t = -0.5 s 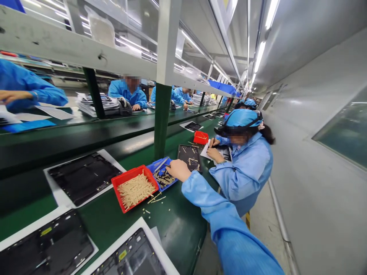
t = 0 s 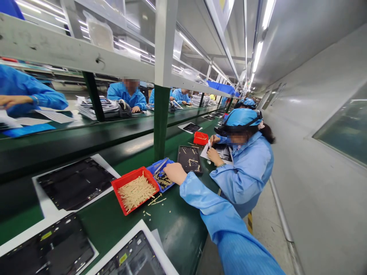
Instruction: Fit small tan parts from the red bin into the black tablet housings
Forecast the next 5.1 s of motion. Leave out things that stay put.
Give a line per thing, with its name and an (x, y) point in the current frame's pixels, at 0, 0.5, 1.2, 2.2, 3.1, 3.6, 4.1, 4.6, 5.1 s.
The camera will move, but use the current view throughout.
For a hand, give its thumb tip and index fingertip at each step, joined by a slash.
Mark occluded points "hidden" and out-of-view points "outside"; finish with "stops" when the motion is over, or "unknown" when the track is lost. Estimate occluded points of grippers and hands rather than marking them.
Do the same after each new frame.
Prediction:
black tweezers: hidden (172, 164) (170, 169) (160, 178) (151, 189) (145, 201) (157, 186) (154, 191) (151, 200)
small tan strip part: hidden hidden hidden (146, 184) (140, 194) (134, 195) (137, 197) (135, 193) (137, 196)
right hand: (168, 171)/(166, 174) (167, 168)/(168, 171) (167, 172)/(167, 174) (144, 182)/(145, 187) (142, 191)/(140, 193) (137, 202)/(131, 205) (142, 190)/(139, 190) (140, 194)/(138, 196) (143, 196)/(138, 200)

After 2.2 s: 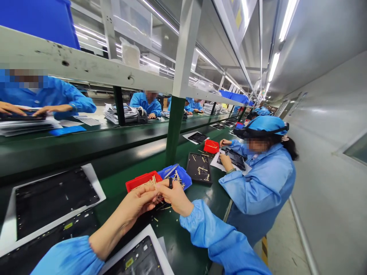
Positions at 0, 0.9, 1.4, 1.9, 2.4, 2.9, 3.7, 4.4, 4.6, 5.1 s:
black tweezers: (170, 183) (161, 194) (154, 205) (166, 191) (163, 196) (160, 205) (149, 210) (114, 264) outside (101, 274)
small tan strip part: (157, 189) (150, 198) (145, 197) (147, 200) (146, 195) (148, 199) (138, 202) outside outside outside
left hand: (162, 192)/(160, 192) (146, 203)/(145, 204) (144, 204)/(142, 197) (146, 205)/(144, 206) (143, 201)/(142, 197) (144, 198)/(146, 201) (138, 207)/(140, 198) outside outside outside
right hand: (155, 186)/(155, 191) (153, 195)/(150, 196) (147, 205)/(142, 208) (153, 194)/(149, 194) (151, 198)/(149, 200) (153, 200)/(148, 203) (141, 204)/(135, 204) outside outside outside

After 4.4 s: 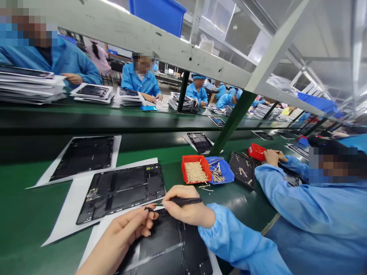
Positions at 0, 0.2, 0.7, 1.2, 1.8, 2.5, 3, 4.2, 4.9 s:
black tweezers: (181, 201) (177, 206) (174, 203) (166, 213) (152, 212) (154, 214) (154, 213) (164, 207) (163, 205)
small tan strip part: (158, 208) (156, 208) (158, 210) (144, 224) (133, 219) (136, 219) (136, 218) hidden hidden
left hand: (151, 210)/(156, 216) (150, 210)/(156, 217) (146, 221)/(152, 216) (129, 251)/(133, 234) (117, 245)/(128, 232) (111, 247)/(131, 224) (114, 246)/(132, 224) (116, 252)/(138, 226) (121, 248)/(142, 220)
right hand: (161, 203)/(161, 206) (159, 208)/(159, 212) (158, 204)/(159, 207) (146, 223)/(149, 226) (137, 221)/(138, 223) (137, 221)/(137, 224) (138, 218)/(138, 224) (147, 213)/(145, 216) (149, 211)/(145, 214)

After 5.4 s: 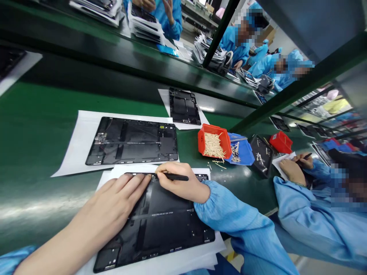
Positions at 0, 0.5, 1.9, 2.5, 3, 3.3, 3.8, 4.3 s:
black tweezers: (173, 176) (175, 176) (179, 173) (182, 180) (179, 183) (182, 181) (181, 178) (167, 180)
left hand: (129, 195)/(150, 177) (132, 196)/(151, 176) (133, 193)/(155, 175) (133, 192)/(155, 175) (134, 192)/(150, 183) (133, 191)/(146, 182) (136, 182)/(142, 168) (143, 174)/(144, 176)
right hand: (158, 174)/(154, 178) (159, 173)/(157, 179) (165, 172)/(161, 175) (168, 176)/(166, 181) (161, 180)/(159, 183) (167, 177)/(167, 182) (164, 175)/(163, 181) (151, 179)/(150, 182)

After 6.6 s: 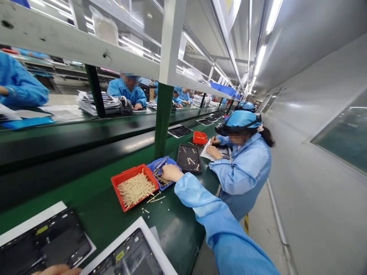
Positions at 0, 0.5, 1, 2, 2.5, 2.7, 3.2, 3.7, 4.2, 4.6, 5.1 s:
black tweezers: hidden hidden (169, 165) (171, 164) (172, 163) (173, 162) (176, 163) (161, 174) (152, 178) (149, 182) (157, 175)
small tan strip part: hidden hidden hidden hidden (160, 167) (162, 166) (165, 167) (154, 170) (137, 178) (139, 178) (139, 181)
right hand: (160, 176)/(162, 171) (163, 180)/(165, 174) (167, 169)/(168, 172) (166, 174)/(167, 173) (159, 165)/(165, 171) (163, 163)/(167, 170) (167, 162)/(170, 169) (153, 175)/(153, 178) (145, 180)/(143, 180) (140, 185)/(139, 190) (145, 179)/(143, 182)

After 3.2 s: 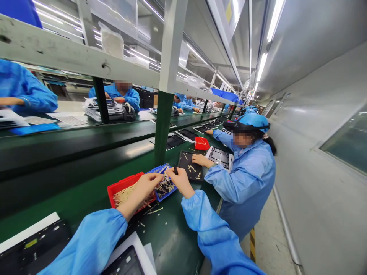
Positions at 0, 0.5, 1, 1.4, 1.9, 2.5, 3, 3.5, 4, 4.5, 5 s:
black tweezers: (175, 171) (159, 183) (150, 187) (146, 192) (155, 185) (146, 202) (155, 192) (153, 191) (174, 175) (142, 208) (131, 243)
small tan strip part: (164, 175) (152, 179) (134, 187) (137, 188) (136, 191) (135, 199) (139, 190) (140, 191) (159, 175) (126, 206) (93, 271)
left hand: (164, 175)/(162, 178) (151, 183)/(150, 188) (136, 195)/(135, 193) (136, 196)/(134, 191) (132, 199)/(132, 200) (133, 200)/(139, 198) (134, 193)/(137, 194) (136, 194)/(138, 195) (131, 189)/(129, 192) (125, 207)/(130, 201) unknown
right hand: (166, 170)/(169, 178) (151, 184)/(151, 188) (143, 190)/(140, 190) (136, 195)/(136, 201) (142, 189)/(141, 192) (140, 201)/(134, 202) (142, 193)/(142, 197) (140, 195)/(143, 199) (161, 175)/(162, 179) (131, 206)/(127, 208) (95, 264)/(99, 265)

